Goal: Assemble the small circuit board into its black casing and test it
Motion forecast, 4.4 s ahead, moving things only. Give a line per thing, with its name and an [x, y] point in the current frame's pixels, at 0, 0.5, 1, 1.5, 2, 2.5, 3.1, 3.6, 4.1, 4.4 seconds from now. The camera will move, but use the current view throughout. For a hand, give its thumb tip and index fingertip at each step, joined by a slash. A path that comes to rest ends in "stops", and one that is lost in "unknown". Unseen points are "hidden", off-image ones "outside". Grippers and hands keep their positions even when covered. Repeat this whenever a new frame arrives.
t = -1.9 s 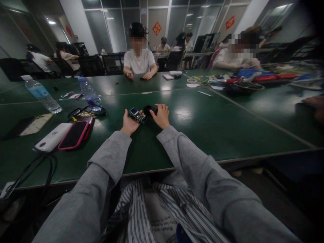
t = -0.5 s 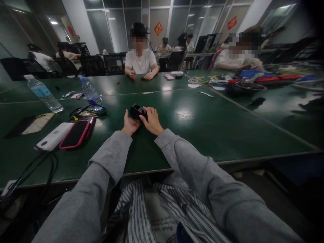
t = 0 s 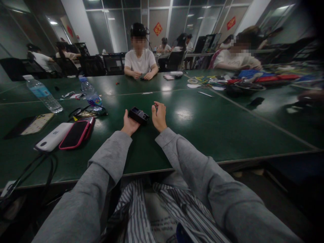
right hand: [153, 106]/[153, 102] [151, 108]/[149, 105] [141, 115]/[143, 109] [138, 122]/[141, 111] [138, 123]/[140, 111] [137, 122]/[141, 111] [140, 122]/[141, 111] [140, 122]/[141, 110] [140, 122]/[141, 112] [140, 116]/[144, 105]

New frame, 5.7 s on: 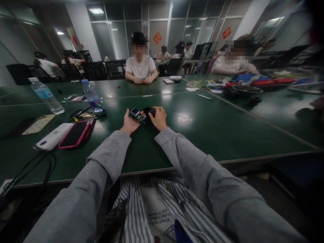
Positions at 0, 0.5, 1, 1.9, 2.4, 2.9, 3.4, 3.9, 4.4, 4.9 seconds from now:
small green circuit board with display: [138, 115] [139, 115] [139, 115] [135, 117] [136, 117] [137, 116] [139, 116] [137, 115] [135, 114] [132, 110]
black plastic casing: [149, 112] [150, 112] [150, 109] [138, 111] [139, 112] [137, 115] [138, 116] [137, 115] [150, 104] [148, 113]
left hand: [129, 109]/[139, 110] [130, 109]/[139, 109] [130, 109]/[140, 110] [129, 109]/[138, 109] [128, 109]/[138, 109] [129, 108]/[138, 108] [130, 108]/[138, 109] [131, 109]/[139, 109] [124, 107]/[135, 108] [122, 105]/[133, 106]
right hand: [151, 113]/[153, 108] [150, 116]/[153, 108] [151, 112]/[153, 104] [140, 114]/[142, 105] [140, 115]/[142, 106] [135, 122]/[136, 107] [171, 95]/[178, 83] [136, 121]/[139, 107] [149, 109]/[154, 99] [150, 116]/[152, 109]

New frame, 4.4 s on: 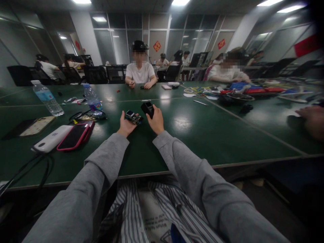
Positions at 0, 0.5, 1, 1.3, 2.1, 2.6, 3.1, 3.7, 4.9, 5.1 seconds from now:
black plastic casing: [148, 109] [147, 117] [147, 117] [147, 117] [146, 117] [147, 117] [140, 112] [137, 116] [136, 118] [136, 118]
right hand: [147, 113]/[152, 104] [148, 121]/[150, 114] [147, 120]/[150, 114] [147, 121]/[150, 114] [148, 121]/[150, 114] [149, 121]/[150, 114] [141, 116]/[143, 108] [139, 120]/[140, 111] [137, 126]/[139, 114] [137, 126]/[139, 114]

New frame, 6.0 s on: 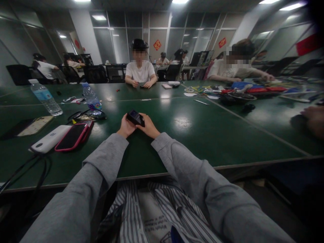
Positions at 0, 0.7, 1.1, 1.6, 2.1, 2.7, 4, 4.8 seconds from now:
black plastic casing: [136, 118] [136, 118] [136, 119] [150, 111] [148, 115] stops
right hand: [137, 126]/[138, 114] [137, 126]/[138, 113] [138, 125]/[138, 113] [151, 115]/[154, 106] [148, 118]/[150, 112] [150, 117]/[151, 112] [150, 121]/[150, 113] [149, 121]/[150, 113]

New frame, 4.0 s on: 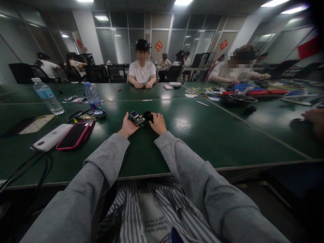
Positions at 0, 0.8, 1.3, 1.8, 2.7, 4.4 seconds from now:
small green circuit board with display: [138, 119] [138, 119] [138, 119] [137, 119] [135, 120] [148, 112]
black plastic casing: [148, 116] [148, 116] [148, 116] [148, 116] [139, 113] [149, 114]
left hand: [128, 112]/[138, 113] [130, 112]/[139, 114] [130, 112]/[139, 113] [129, 112]/[138, 113] [129, 112]/[140, 113] [134, 108]/[141, 111]
right hand: [151, 121]/[152, 114] [150, 121]/[152, 113] [150, 121]/[151, 113] [151, 121]/[152, 114] [140, 117]/[141, 109] [153, 112]/[152, 114]

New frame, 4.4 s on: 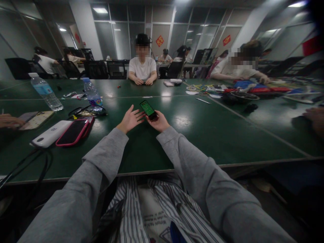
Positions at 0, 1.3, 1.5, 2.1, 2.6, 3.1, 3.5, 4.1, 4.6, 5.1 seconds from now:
small green circuit board with display: [148, 109] [143, 113] [143, 113] [141, 113] [135, 119] [136, 117] stops
black plastic casing: [149, 111] [144, 115] [144, 115] [143, 112] [139, 113] [150, 104] [147, 113] stops
left hand: [134, 104]/[141, 108] [140, 109]/[137, 109] [139, 109]/[137, 109] [134, 107]/[141, 111] [131, 108]/[139, 111] stops
right hand: [154, 109]/[152, 111] [148, 112]/[146, 114] [148, 112]/[146, 115] [147, 111]/[146, 107] [141, 117]/[142, 107] [152, 110]/[154, 101] [149, 118]/[149, 111] [151, 112]/[153, 107] [149, 119]/[149, 111] [149, 119]/[149, 112]

